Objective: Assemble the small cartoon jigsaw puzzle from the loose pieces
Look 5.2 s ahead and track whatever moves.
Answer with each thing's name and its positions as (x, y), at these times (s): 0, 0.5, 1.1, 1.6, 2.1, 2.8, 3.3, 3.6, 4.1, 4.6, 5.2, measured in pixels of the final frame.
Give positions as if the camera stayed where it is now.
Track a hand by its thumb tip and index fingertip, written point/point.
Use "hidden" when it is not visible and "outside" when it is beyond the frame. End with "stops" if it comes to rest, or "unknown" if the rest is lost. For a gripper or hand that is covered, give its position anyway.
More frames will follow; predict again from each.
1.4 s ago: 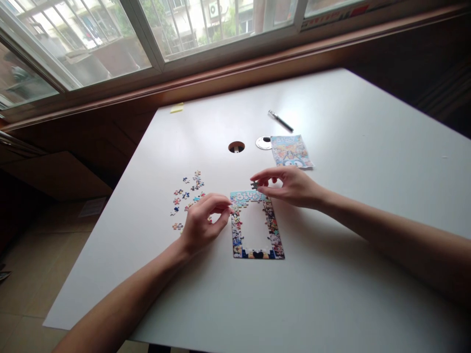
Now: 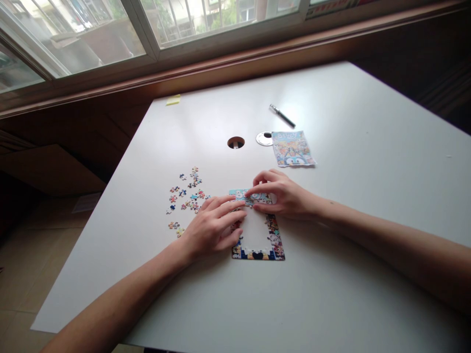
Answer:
light blue puzzle piece: (249, 202) (250, 203) (249, 203) (249, 204) (250, 204) (251, 200) (252, 202) (252, 202) (249, 193) (251, 186) (251, 190)
left hand: (238, 229)/(247, 218) (238, 229)/(246, 219) (239, 230)/(247, 219) (242, 230)/(247, 220) (240, 230)/(246, 220) (252, 208)/(251, 207) (251, 206)/(247, 210) (250, 204)/(250, 206) (246, 191)/(247, 198) (258, 194)/(253, 183) (251, 190)/(251, 176)
right hand: (255, 205)/(247, 199) (257, 201)/(252, 203) (259, 205)/(256, 206) (270, 209)/(261, 211) (269, 192)/(266, 198) (257, 197)/(252, 202) (257, 199)/(253, 202) (257, 200)/(252, 202) (253, 194)/(255, 197) (254, 195)/(256, 191) (258, 191)/(255, 188)

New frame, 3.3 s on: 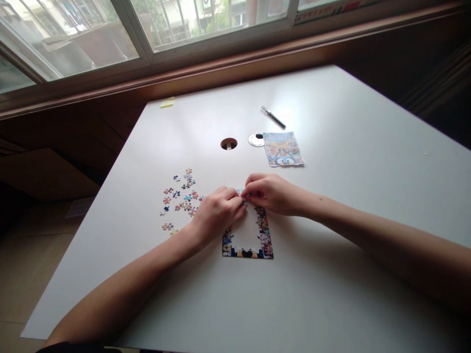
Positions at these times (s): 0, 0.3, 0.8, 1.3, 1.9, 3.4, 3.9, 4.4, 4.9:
light blue puzzle piece: (244, 201) (244, 201) (240, 192) (241, 186) (241, 189) (243, 202) stops
left hand: (243, 205)/(239, 209) (242, 203)/(242, 205) (238, 191)/(238, 197) (247, 192)/(243, 183) (241, 189)/(241, 176) (235, 206)/(239, 211) (237, 208)/(242, 211) stops
right hand: (249, 198)/(245, 201) (249, 199)/(245, 202) (245, 193)/(246, 196) (244, 194)/(246, 190) (248, 190)/(245, 188) (249, 204)/(251, 203) (249, 204)/(251, 202) stops

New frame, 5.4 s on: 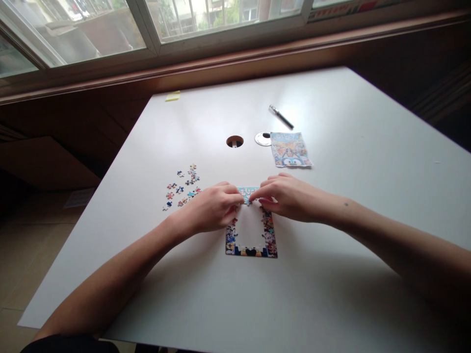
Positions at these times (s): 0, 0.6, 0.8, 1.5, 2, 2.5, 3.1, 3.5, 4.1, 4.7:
left hand: (237, 206)/(244, 211) (237, 203)/(246, 205) (235, 211)/(242, 194) (235, 226)/(238, 194) (235, 228)/(233, 197) (233, 240)/(233, 198) (232, 240)/(231, 200) (227, 229)/(231, 193) (172, 198)/(171, 200) (159, 192)/(160, 194)
right hand: (262, 202)/(251, 207) (261, 200)/(253, 203) (268, 195)/(264, 193) (266, 204)/(262, 197) (266, 211)/(268, 202) (265, 216)/(265, 201) (265, 221)/(266, 202) (264, 207)/(271, 200) (263, 182)/(281, 185) (263, 183)/(280, 185)

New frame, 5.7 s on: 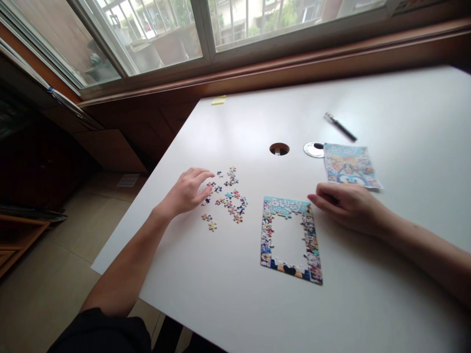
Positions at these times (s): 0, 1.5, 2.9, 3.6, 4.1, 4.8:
blue and brown puzzle piece: (233, 179) (231, 178) (244, 180) (298, 208) (299, 210) (300, 215)
left hand: (211, 188)/(217, 179) (231, 178)/(228, 180) (244, 181)/(241, 179) (293, 206)/(288, 203) (300, 217)/(297, 201) (302, 224)/(292, 209)
right hand: (311, 199)/(331, 205) (312, 198)/(334, 204) (311, 198)/(331, 204) (307, 213)/(310, 212) (308, 210)/(305, 210) (307, 216)/(303, 217)

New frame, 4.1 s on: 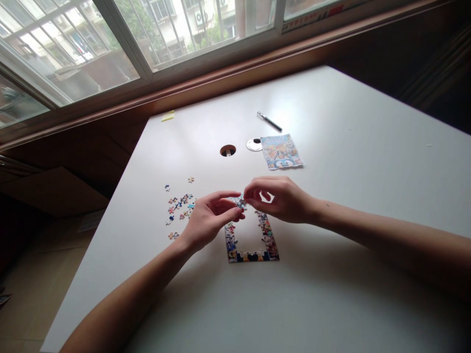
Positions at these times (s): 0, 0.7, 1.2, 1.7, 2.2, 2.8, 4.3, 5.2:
blue and brown puzzle piece: (241, 203) (243, 207) (260, 197) (256, 208) stops
left hand: (243, 209)/(242, 195) (245, 215)/(239, 203) (236, 216)/(245, 213) (238, 221)/(249, 214) (238, 221)/(249, 214) (241, 222)/(250, 210) stops
right hand: (249, 200)/(248, 202) (251, 205)/(248, 208) (265, 199)/(266, 201) (262, 206)/(263, 209) (262, 206)/(263, 209) (261, 205)/(262, 209) (264, 205)/(258, 209) (265, 202)/(258, 210)

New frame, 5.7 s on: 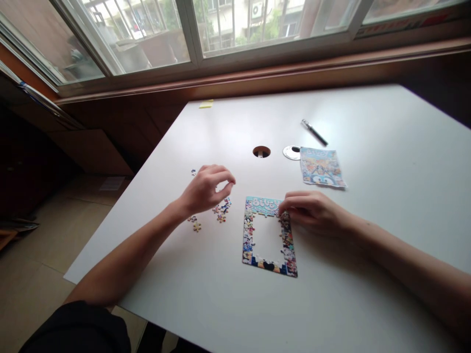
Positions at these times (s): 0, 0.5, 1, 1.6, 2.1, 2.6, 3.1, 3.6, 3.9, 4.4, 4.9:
yellow puzzle piece: (197, 227) (197, 227) (197, 227) (197, 227) (197, 227) (197, 227) (197, 227) (210, 224) (227, 220) (273, 201) (269, 203)
left hand: (230, 185)/(233, 189) (192, 184)/(192, 184) (196, 205)/(196, 205) (191, 180)/(197, 172) (185, 177)/(193, 169) (189, 179)/(197, 176) (198, 205)/(196, 204) (210, 223)/(213, 224) (227, 221)/(230, 220) (278, 207)/(274, 197) (270, 207)/(276, 198)
right hand: (288, 211)/(281, 215) (294, 204)/(289, 207) (296, 205)/(288, 206) (294, 205)/(288, 206) (292, 203)/(288, 204) (292, 204)/(288, 205) (292, 204)/(287, 205) (294, 205)/(287, 206) (292, 204)/(286, 204) (278, 211)/(279, 207) (278, 212)/(276, 206)

